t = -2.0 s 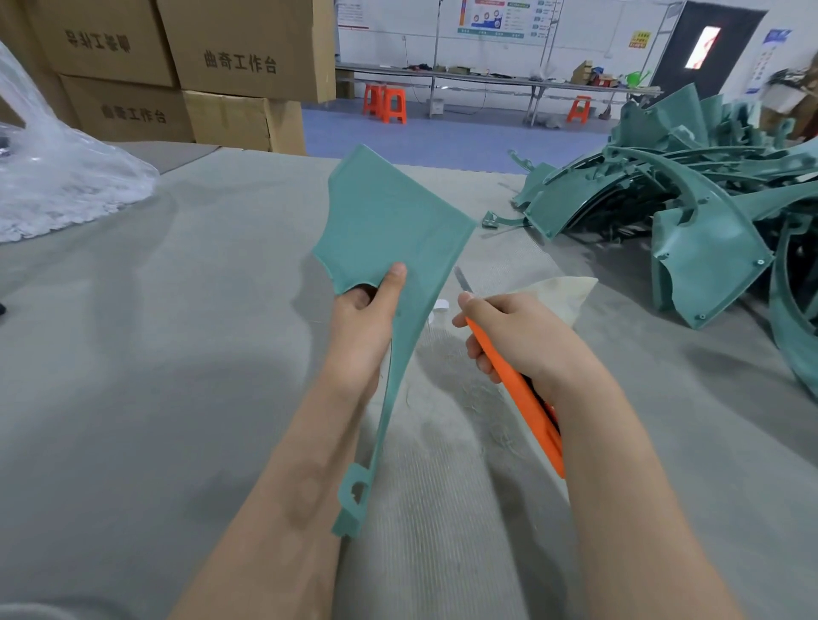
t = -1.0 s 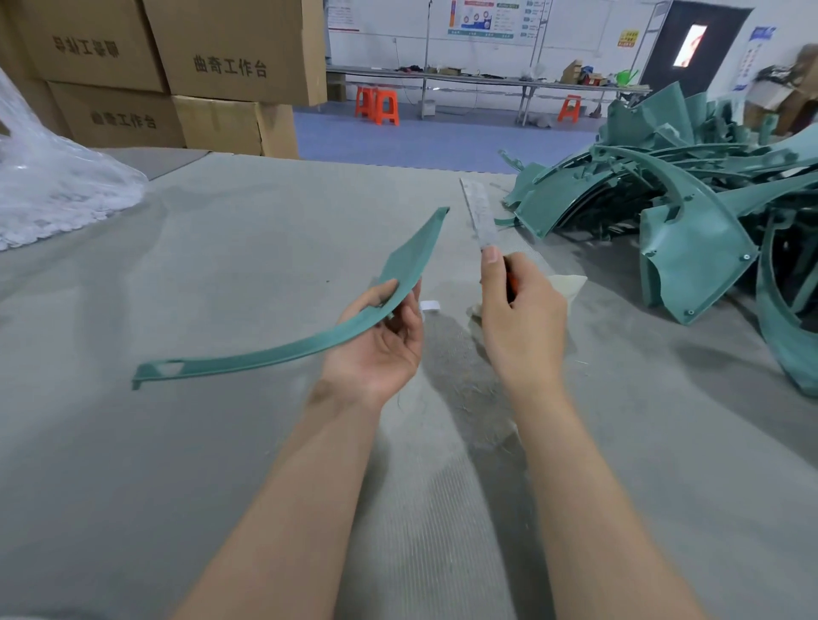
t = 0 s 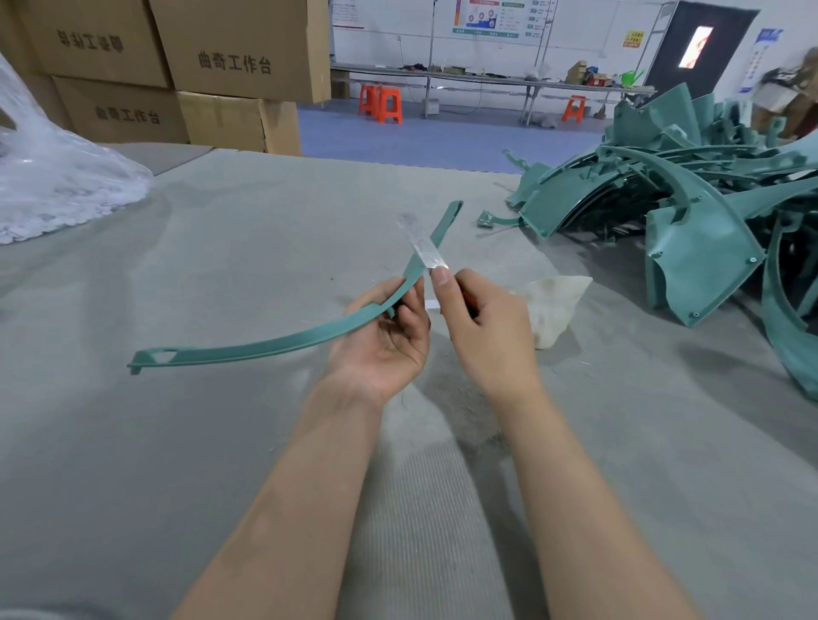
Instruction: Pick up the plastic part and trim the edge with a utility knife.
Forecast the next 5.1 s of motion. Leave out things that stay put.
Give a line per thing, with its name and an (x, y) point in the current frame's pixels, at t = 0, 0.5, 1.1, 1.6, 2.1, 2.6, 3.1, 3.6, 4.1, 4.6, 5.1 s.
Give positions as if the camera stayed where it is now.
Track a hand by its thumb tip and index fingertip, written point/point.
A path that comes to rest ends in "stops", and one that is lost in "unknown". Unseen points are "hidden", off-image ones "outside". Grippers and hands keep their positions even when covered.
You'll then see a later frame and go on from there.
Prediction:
teal curved plastic part: (403, 285) (398, 275) (397, 269) (397, 272) (394, 266) (397, 266) (385, 279) (394, 266) (393, 267) (377, 280) (380, 280)
orange utility knife: (463, 302) (458, 301) (456, 302) (451, 305) (463, 296) (452, 305) (442, 313) (453, 302) (448, 306) (438, 315) (440, 314)
left hand: (413, 282)/(423, 278) (408, 272)/(411, 276) (407, 270)/(407, 275) (403, 272)/(405, 274) (399, 271)/(404, 269) (404, 269)/(404, 271) (396, 271)/(393, 274) (401, 267)/(403, 270) (399, 268)/(404, 267) (385, 270)/(386, 274) (390, 269)/(386, 275)
right hand: (438, 266)/(463, 319) (437, 269)/(459, 321) (431, 272)/(455, 321) (426, 275)/(447, 322) (439, 266)/(457, 319) (427, 274)/(452, 322) (409, 283)/(429, 326) (428, 272)/(453, 320) (424, 277)/(446, 323) (403, 288)/(431, 330) (407, 286)/(432, 330)

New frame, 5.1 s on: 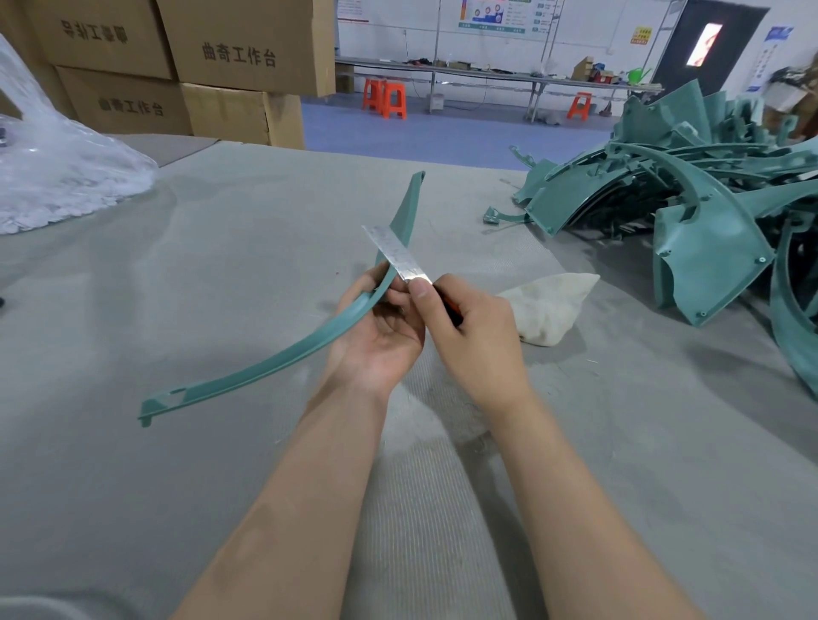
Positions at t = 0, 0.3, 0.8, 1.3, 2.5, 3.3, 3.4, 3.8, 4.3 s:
teal curved plastic part: (387, 274) (378, 275) (353, 251) (304, 255) (393, 247) (363, 246) (361, 246) (340, 251) (303, 254)
orange utility knife: (447, 308) (439, 314) (420, 324) (381, 356) (489, 300) (449, 320) (446, 321) (417, 338) (376, 371)
left hand: (397, 263)/(394, 268) (388, 268)/(376, 281) (362, 253)/(371, 262) (305, 247)/(314, 248) (402, 266)/(412, 292) (388, 268)/(381, 281) (386, 269)/(379, 279) (363, 265)/(361, 277) (331, 264)/(339, 269)
right hand: (415, 280)/(439, 324) (406, 285)/(427, 324) (382, 299)/(408, 340) (329, 335)/(340, 374) (471, 259)/(475, 318) (416, 289)/(444, 337) (414, 290)/(444, 337) (376, 319)/(413, 359) (327, 360)/(384, 389)

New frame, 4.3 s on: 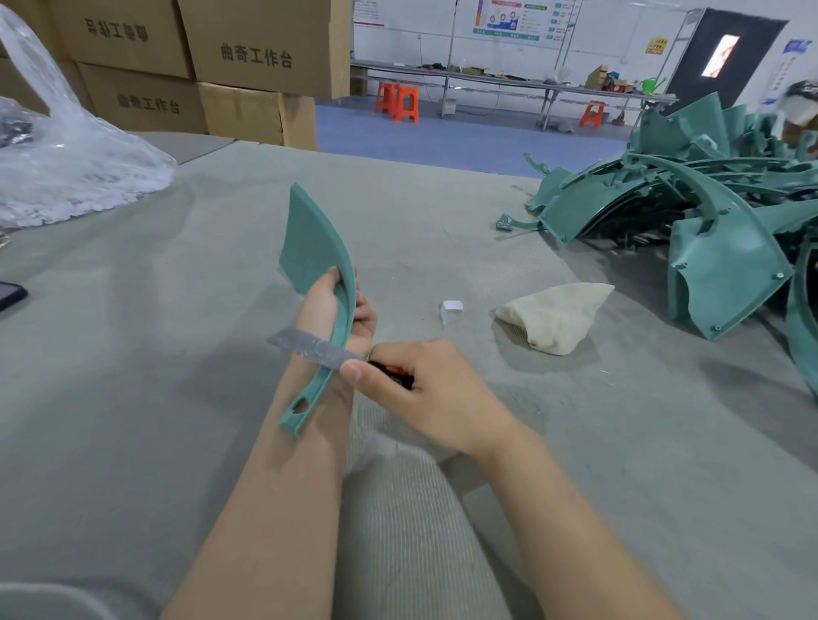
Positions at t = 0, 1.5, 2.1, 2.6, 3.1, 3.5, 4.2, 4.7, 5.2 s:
teal curved plastic part: (321, 256) (313, 250) (304, 253) (298, 252) (324, 231) (335, 231) (386, 236) (473, 255) (449, 284)
orange utility knife: (392, 375) (413, 361) (413, 367) (397, 428) (468, 394) (464, 369) (484, 358) (562, 324) (547, 334)
left hand: (348, 266)/(356, 271) (341, 258)/(348, 264) (333, 259)/(337, 267) (331, 262)/(327, 264) (343, 245)/(357, 280) (358, 248)/(362, 288) (401, 253)/(396, 291) (460, 293)/(450, 315) (453, 285)/(459, 283)
right hand: (344, 361)/(400, 392) (372, 343)/(411, 387) (370, 354)/(414, 393) (344, 413)/(392, 449) (384, 383)/(399, 377) (419, 336)/(421, 345) (422, 321)/(446, 330) (538, 259)/(540, 274) (520, 264)/(516, 294)

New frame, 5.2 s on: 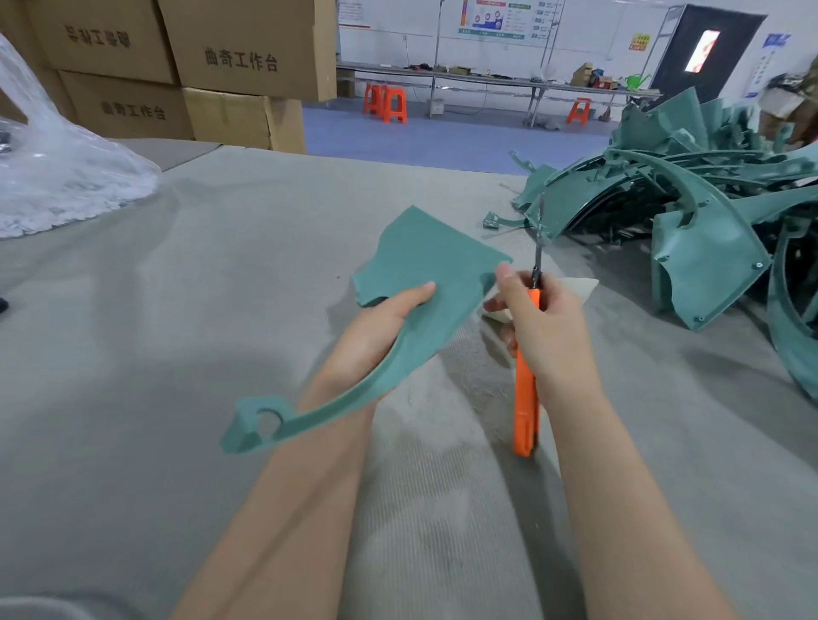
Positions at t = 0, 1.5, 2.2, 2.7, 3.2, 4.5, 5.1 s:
teal curved plastic part: (432, 284) (392, 288) (377, 276) (389, 268) (373, 263) (413, 251) (410, 263)
orange utility knife: (530, 330) (462, 319) (424, 335) (477, 312) (439, 332) (497, 337) (519, 320)
left hand: (436, 285)/(442, 282) (406, 279)/(409, 279) (380, 270)/(389, 274) (393, 258)/(395, 258) (380, 264)/(385, 265) (415, 261)/(431, 260) (413, 261)/(420, 259)
right hand: (502, 262)/(499, 291) (430, 294)/(460, 340) (385, 317)/(427, 359) (453, 281)/(463, 327) (401, 310)/(426, 352) (447, 290)/(453, 303) (498, 259)/(496, 314)

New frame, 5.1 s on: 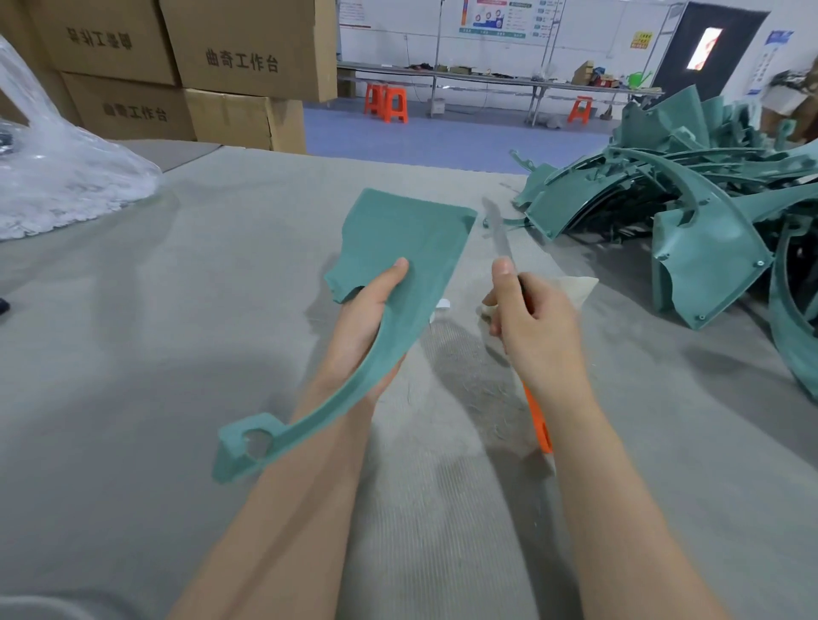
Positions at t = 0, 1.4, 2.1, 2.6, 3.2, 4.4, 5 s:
teal curved plastic part: (409, 262) (371, 264) (335, 265) (328, 254) (398, 238) (333, 246) (310, 254)
orange utility knife: (519, 320) (425, 339) (381, 368) (457, 364) (500, 335) (432, 337) (412, 353)
left hand: (412, 260)/(420, 258) (367, 266)/(380, 261) (341, 263)/(347, 266) (331, 249)/(348, 251) (425, 258)/(443, 282) (357, 247)/(389, 271) (335, 253)/(363, 269)
right hand: (497, 258)/(496, 313) (383, 323)/(437, 358) (336, 361)/(369, 402) (416, 286)/(418, 337) (457, 285)/(464, 300) (410, 307)/(428, 364) (381, 327)/(405, 382)

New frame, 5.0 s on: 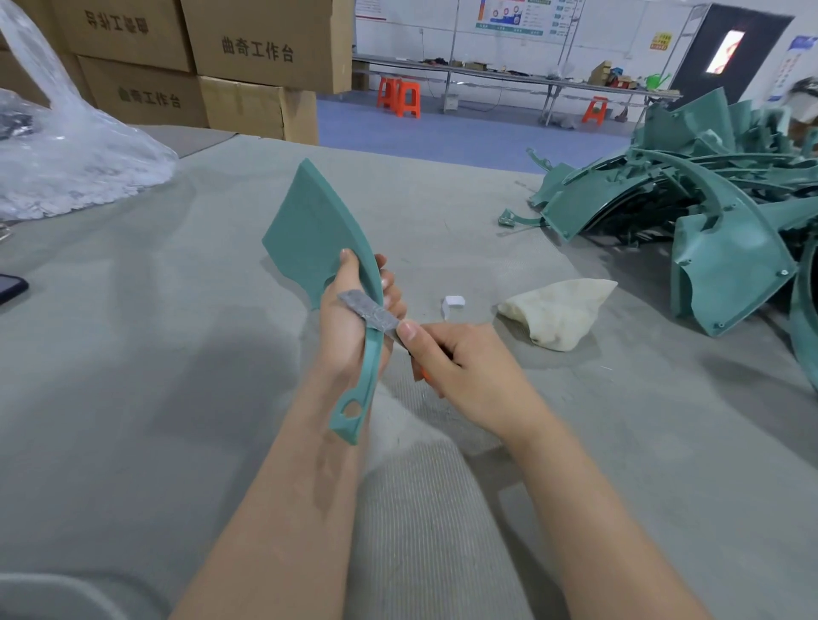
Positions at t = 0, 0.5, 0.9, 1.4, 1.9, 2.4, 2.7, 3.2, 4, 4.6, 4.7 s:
teal curved plastic part: (330, 245) (300, 251) (300, 252) (279, 252) (348, 234) (495, 307) (495, 248) (422, 267) (451, 268) (426, 268) (434, 268)
orange utility knife: (431, 349) (393, 401) (442, 375) (401, 399) (503, 343) (601, 347) (563, 347) (539, 342) (543, 296) (517, 317) (528, 321)
left hand: (354, 245)/(383, 262) (324, 252)/(352, 261) (332, 250)/(358, 262) (312, 249)/(339, 256) (372, 247)/(403, 281) (488, 324)/(495, 372) (487, 317)/(510, 275) (419, 265)/(418, 261) (445, 283)/(449, 276) (422, 282)/(423, 270) (426, 283)/(430, 272)
right hand: (401, 322)/(422, 378) (348, 375)/(396, 427) (407, 324)/(424, 385) (362, 364)/(401, 419) (491, 251)/(459, 305) (559, 299)/(563, 298) (541, 287)/(545, 287) (558, 250)/(522, 275) (529, 260)/(531, 312) (515, 262)/(500, 304) (533, 260)/(515, 302)

